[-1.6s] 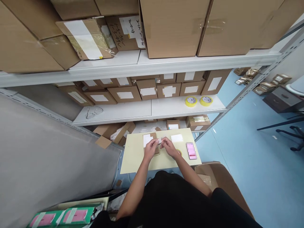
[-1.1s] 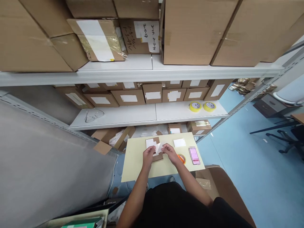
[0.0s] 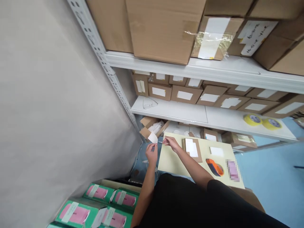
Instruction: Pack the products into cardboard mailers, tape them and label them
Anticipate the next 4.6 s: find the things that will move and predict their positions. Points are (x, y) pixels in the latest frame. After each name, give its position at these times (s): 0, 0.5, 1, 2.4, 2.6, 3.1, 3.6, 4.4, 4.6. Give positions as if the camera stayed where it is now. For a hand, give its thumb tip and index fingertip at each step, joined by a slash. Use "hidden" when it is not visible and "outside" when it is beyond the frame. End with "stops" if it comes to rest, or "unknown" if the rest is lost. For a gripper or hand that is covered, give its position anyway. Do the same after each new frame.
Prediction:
white adhesive label: (153, 138) (193, 146) (199, 150) (195, 150) (195, 149) hidden hidden hidden hidden
small taped cardboard mailer: (192, 149) (192, 149) (192, 149) (192, 149) (192, 149) (180, 146) (199, 143) (248, 191) (236, 190)
left hand: (156, 144)/(157, 144) (189, 149)/(186, 149) (195, 154)/(194, 154) (198, 154)/(196, 148) (198, 154)/(194, 147) (183, 152)/(178, 145) (205, 153)/(202, 141) (287, 207)/(284, 192) (291, 194)/(289, 182)
right hand: (164, 136)/(164, 140) (194, 149)/(194, 150) (203, 154)/(202, 155) (199, 157)/(198, 153) (197, 157)/(196, 153) (188, 154)/(187, 151) (210, 159)/(212, 153) outside outside

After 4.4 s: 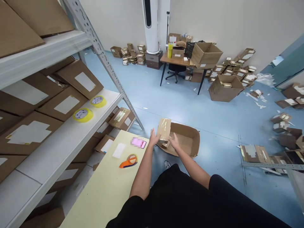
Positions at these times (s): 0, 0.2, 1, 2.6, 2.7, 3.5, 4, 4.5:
small taped cardboard mailer: (164, 129) (164, 136) stops
orange and blue tape dispenser: (129, 161) (129, 161) (129, 161) hidden (118, 166) outside (71, 200) (67, 167)
left hand: (160, 134)/(154, 127) (153, 128)/(148, 123) (111, 160)/(106, 155) (115, 188)/(114, 185) (106, 191)/(105, 188) outside outside (55, 209)/(13, 225)
right hand: (170, 139)/(173, 133) (172, 133)/(174, 128) (123, 153)/(121, 146) unknown

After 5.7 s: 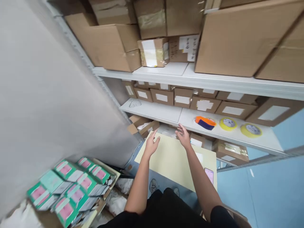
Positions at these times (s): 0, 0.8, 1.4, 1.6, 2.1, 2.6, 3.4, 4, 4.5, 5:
green and pink product box: (66, 170) (66, 170) (66, 170) (66, 170) (65, 172) (62, 171) (111, 150) (162, 150) stops
left hand: (159, 137)/(158, 130) (67, 187)/(65, 182) (68, 185)/(71, 180) (67, 184)/(71, 178) (72, 178)/(72, 174) (66, 178)/(62, 174) (111, 161)/(112, 153) (159, 159)/(160, 152) (162, 161)/(165, 155) unknown
right hand: (176, 132)/(178, 125) (94, 176)/(97, 169) (72, 177)/(78, 171) (70, 175)/(74, 171) (72, 174)/(74, 168) (65, 176)/(70, 164) (111, 162)/(115, 150) (162, 159)/(164, 151) (163, 160)/(166, 155) (166, 155)/(166, 156)

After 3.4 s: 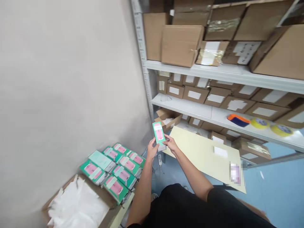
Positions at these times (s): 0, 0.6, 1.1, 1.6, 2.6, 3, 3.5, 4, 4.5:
green and pink product box: (159, 134) (198, 139) (194, 144) (194, 142) (194, 137) stops
left hand: (159, 143)/(157, 137) (196, 147)/(193, 141) (193, 150)/(193, 146) unknown
right hand: (162, 143)/(161, 134) (200, 147)/(199, 141) (194, 150)/(195, 147) (197, 146)/(195, 147) (193, 142)/(196, 137) (193, 143)/(195, 138) (194, 142)/(195, 139) (194, 140)/(197, 138) (195, 139)/(200, 137)

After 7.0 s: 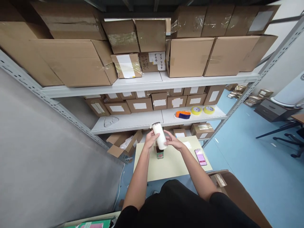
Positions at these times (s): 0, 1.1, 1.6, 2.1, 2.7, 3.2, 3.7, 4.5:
white tumbler: (160, 136) (161, 134) (163, 133) (161, 133) (158, 136) (158, 144) (160, 148) hidden
left hand: (161, 133)/(159, 130) (163, 129)/(153, 118) (164, 131)/(152, 118) (161, 129)/(152, 120) (159, 131)/(155, 124) (159, 142)/(157, 135) (160, 153)/(162, 147) (158, 150)/(157, 145)
right hand: (163, 142)/(163, 130) (161, 144)/(166, 127) (161, 144)/(168, 127) (159, 142)/(167, 127) (162, 145)/(163, 134) (163, 148)/(164, 148) (164, 146)/(164, 149) (160, 152)/(159, 148)

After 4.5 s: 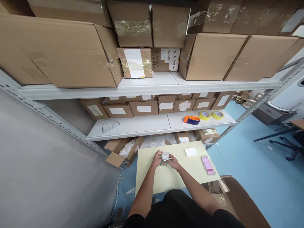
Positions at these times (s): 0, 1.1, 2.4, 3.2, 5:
orange and blue tape dispenser: (191, 120) (191, 120) (190, 118) (189, 133) hidden
green and pink product box: (164, 159) (149, 157) (144, 154) stops
right hand: (167, 161)/(166, 156) (150, 158)/(150, 153) (195, 123)/(193, 116) (192, 138)/(190, 134) unknown

